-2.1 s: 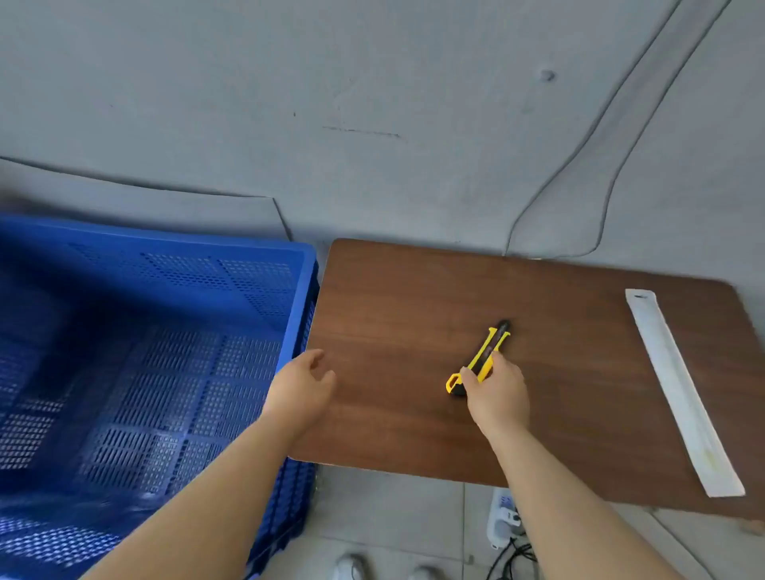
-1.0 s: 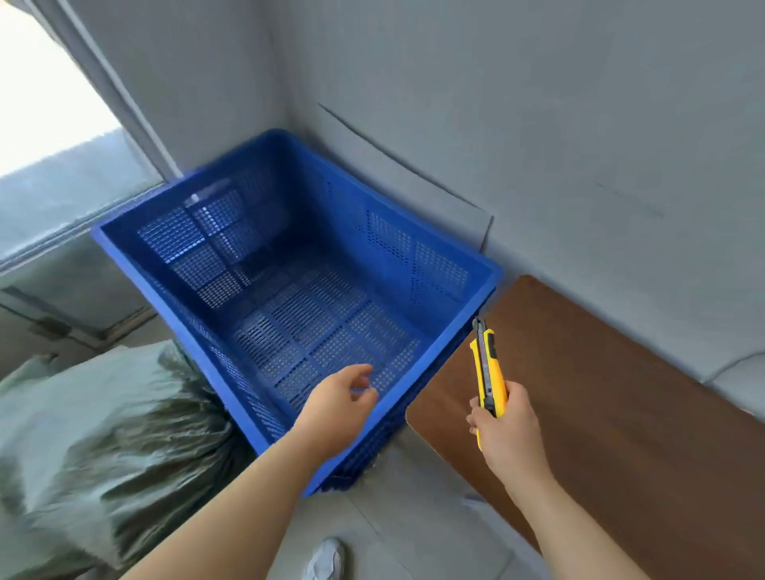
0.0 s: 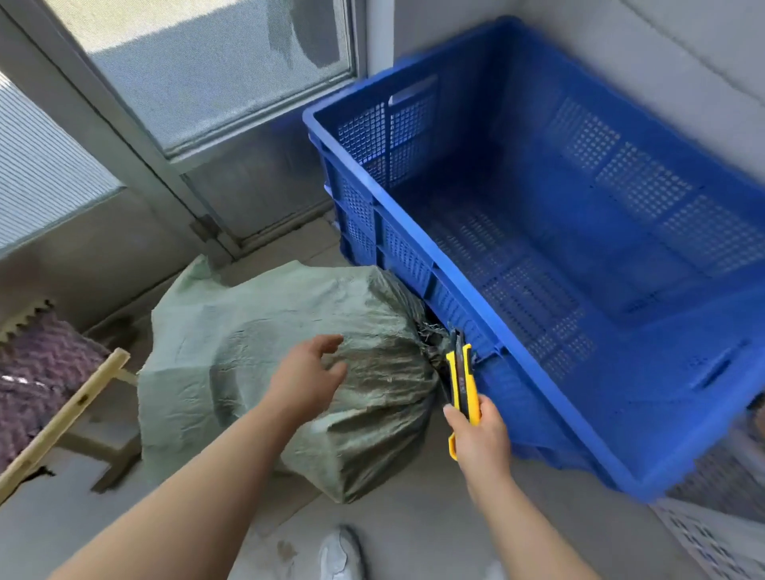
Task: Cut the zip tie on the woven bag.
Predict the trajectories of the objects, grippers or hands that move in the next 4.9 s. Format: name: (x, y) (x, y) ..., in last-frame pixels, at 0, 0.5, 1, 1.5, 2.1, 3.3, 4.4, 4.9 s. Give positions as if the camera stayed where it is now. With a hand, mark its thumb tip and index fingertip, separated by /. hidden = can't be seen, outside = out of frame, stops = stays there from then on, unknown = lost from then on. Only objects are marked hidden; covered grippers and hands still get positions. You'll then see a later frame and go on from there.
yellow and black utility knife: (463, 392) (437, 373) (414, 372) (368, 352) (403, 378) (444, 384) (490, 358) (491, 360)
green woven bag: (287, 371) (286, 367) (282, 371) (287, 389) (339, 414) (357, 429) (369, 424) (375, 426)
left hand: (345, 359)/(342, 332) (396, 343)/(396, 313) (352, 325)/(349, 329) (269, 298)/(262, 308) (250, 361)/(243, 375) (355, 336)/(347, 292) (391, 310)/(391, 294) (414, 329)/(421, 302)
right hand: (448, 404)/(452, 401) (425, 380)/(431, 372) (403, 384)/(403, 381) (352, 366)/(352, 370) (385, 402)/(385, 395) (418, 395)/(423, 384) (497, 357)/(476, 377) (478, 370)/(487, 347)

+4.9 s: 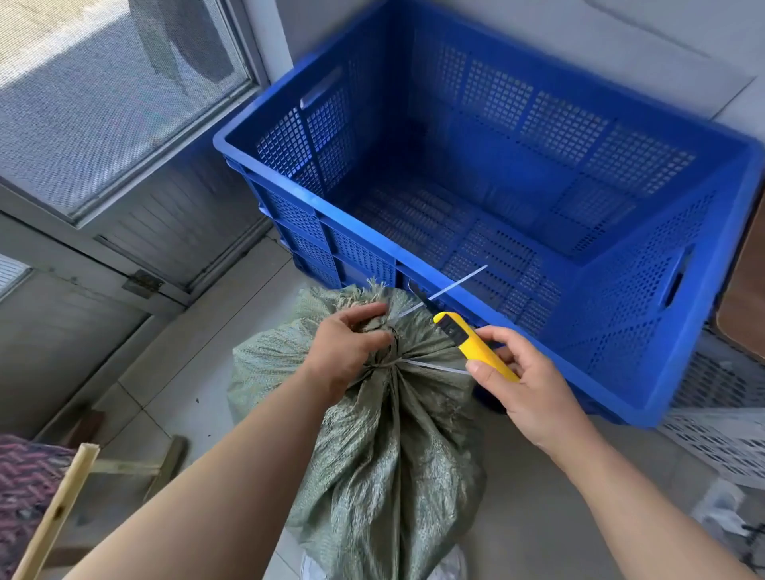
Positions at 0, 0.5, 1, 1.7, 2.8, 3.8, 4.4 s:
yellow and black utility knife: (476, 348) (468, 360) (472, 358) (450, 364) (461, 376) (483, 365) (481, 361)
green woven bag: (380, 437) (380, 435) (386, 434) (389, 434) (395, 441) stops
left hand: (392, 337)/(392, 307) (376, 358)/(384, 311) (388, 349)/(392, 310) (393, 339)/(382, 316) (395, 341)/(388, 321) (404, 335)/(406, 316) (404, 339)/(405, 324)
right hand: (466, 361)/(468, 336) (464, 367)/(460, 336) (469, 373)/(484, 345) (444, 382)/(470, 366) (450, 398)/(476, 381) (472, 371)/(488, 349) (468, 364)/(480, 346)

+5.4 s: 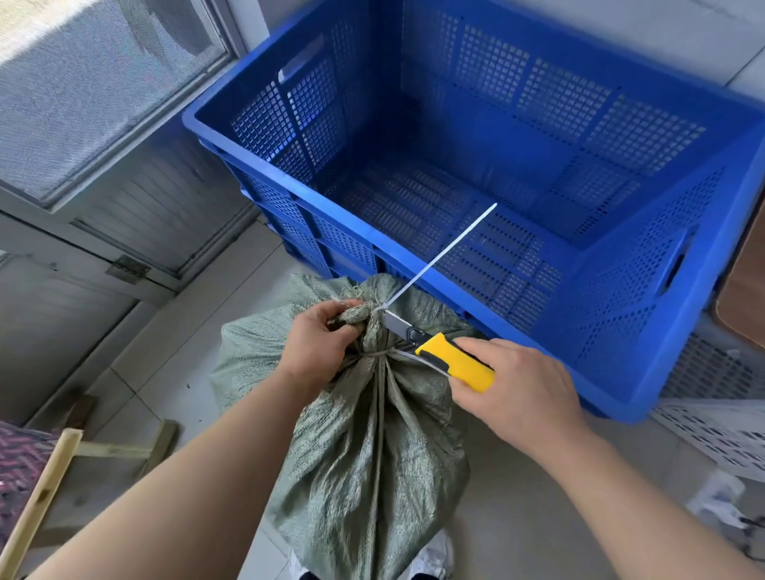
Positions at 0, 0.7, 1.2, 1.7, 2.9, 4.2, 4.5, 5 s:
yellow and black utility knife: (458, 361) (444, 347) (425, 350) (435, 369) (443, 309) (456, 439) (453, 438) (448, 437)
green woven bag: (361, 425) (362, 428) (363, 428) (363, 428) (369, 434) (371, 453) stops
left hand: (357, 329)/(364, 308) (368, 322)/(373, 310) (360, 323)/(365, 312) (359, 321)/(366, 309) (360, 332)/(361, 315) (368, 387)/(388, 347) (373, 388)/(393, 345) (379, 391)/(386, 334)
right hand: (448, 374)/(446, 340) (431, 353)/(435, 315) (412, 351)/(422, 312) (421, 384)/(439, 349) (430, 319)/(450, 324) (442, 451)/(452, 407) (436, 448)/(445, 403) (437, 443)/(459, 409)

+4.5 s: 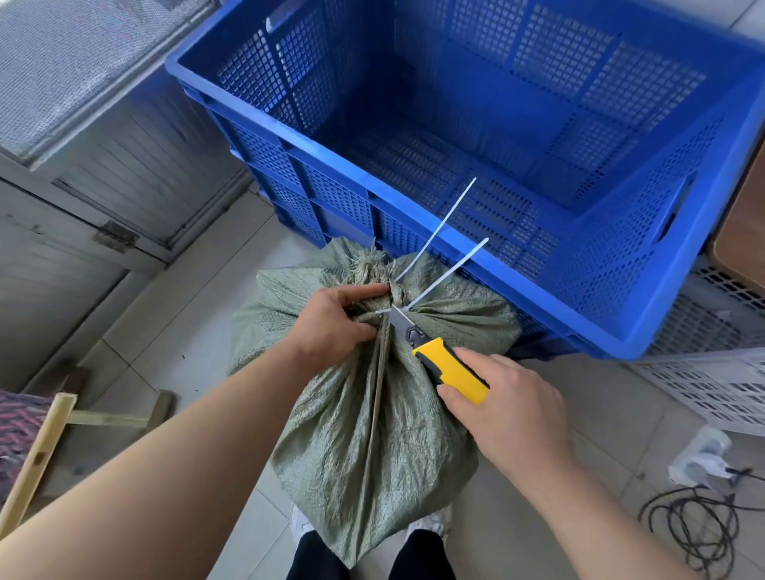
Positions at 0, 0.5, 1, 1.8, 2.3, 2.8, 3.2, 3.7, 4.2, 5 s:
yellow and black utility knife: (453, 371) (448, 371) (447, 367) (456, 356) (447, 328) (493, 310) (502, 312) (498, 334) (491, 346) (426, 302)
green woven bag: (371, 395) (373, 399) (372, 394) (378, 396) (379, 394) (381, 390) (381, 386) (379, 386) (366, 393) (259, 374)
left hand: (372, 331)/(391, 287) (378, 333)/(384, 277) (385, 322)/(384, 304) (388, 319)/(400, 286) (395, 317)/(396, 316) (387, 314)/(397, 274) (379, 303)/(371, 294) (370, 304)/(357, 297) (373, 312)/(342, 273) (129, 303)/(145, 331)
right hand: (437, 380)/(445, 339) (437, 375)/(459, 345) (435, 367)/(456, 345) (448, 353)/(468, 346) (435, 330)/(458, 342) (478, 311)/(497, 346) (473, 299)/(485, 316) (480, 349)/(474, 338) (460, 363)/(466, 338) (391, 304)/(402, 316)

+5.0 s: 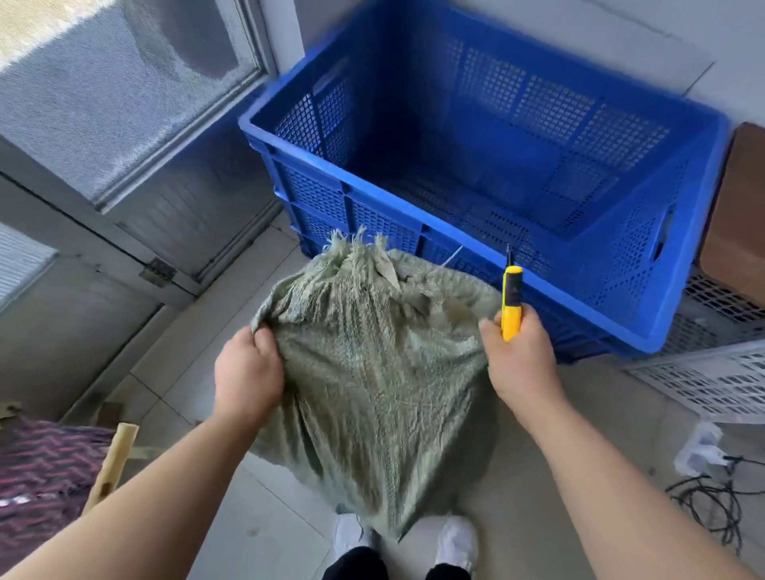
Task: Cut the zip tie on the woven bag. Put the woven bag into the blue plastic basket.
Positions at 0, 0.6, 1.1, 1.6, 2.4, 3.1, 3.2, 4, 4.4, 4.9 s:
yellow and black utility knife: (512, 311) (463, 378) (514, 358) (695, 284) outside outside outside outside outside outside
green woven bag: (377, 377) (358, 375) (376, 381) (412, 382) (701, 56) outside (683, 5) (638, 12) outside (601, 15)
left hand: (259, 324)/(268, 348) (284, 388)/(276, 404) (271, 372)/(282, 367) (237, 288)/(261, 290) outside outside outside outside outside outside
right hand: (482, 314)/(490, 323) (428, 392)/(450, 387) (487, 363)/(492, 367) (619, 299)/(648, 307) outside outside outside outside outside outside

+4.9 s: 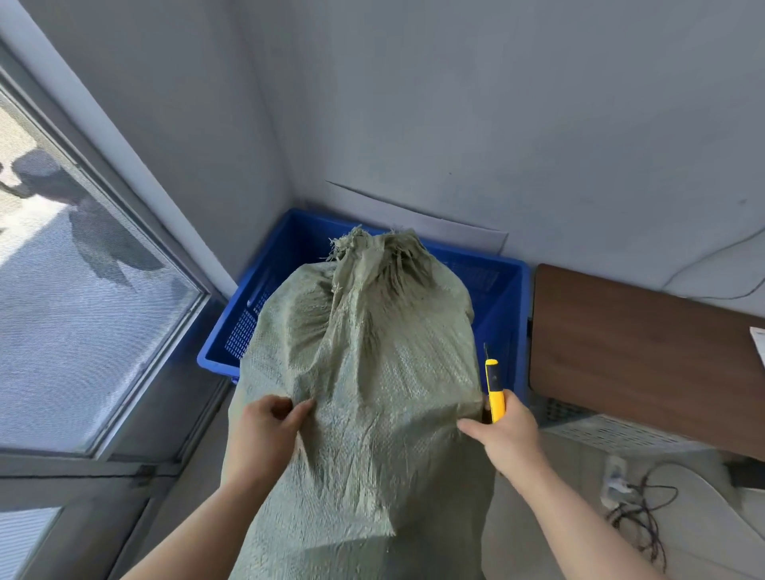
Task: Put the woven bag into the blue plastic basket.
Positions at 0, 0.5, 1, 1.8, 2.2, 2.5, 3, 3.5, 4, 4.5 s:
yellow and black utility knife: (495, 399) (514, 351) (474, 386) (472, 356) (473, 350) (477, 370) (469, 391) (479, 397) (489, 434) (522, 447)
green woven bag: (368, 413) (378, 411) (380, 409) (382, 411) (375, 410) (376, 407) (376, 419) (384, 418) (384, 424) (397, 424)
left hand: (313, 401)/(300, 413) (327, 339)/(321, 355) (345, 318)/(340, 329) (356, 380)/(301, 335) (339, 368)/(285, 352) (325, 372)/(278, 356) (326, 386)/(293, 384) (323, 377)/(300, 388) (310, 414)/(304, 387) (311, 434)/(300, 411)
right hand: (454, 422)/(481, 413) (482, 364)/(496, 361) (429, 392)/(457, 384) (431, 352)/(452, 360) (436, 349)/(455, 353) (433, 378)/(460, 375) (425, 405)/(455, 404) (432, 419)/(460, 407) (448, 465)/(478, 446) (475, 479)/(506, 456)

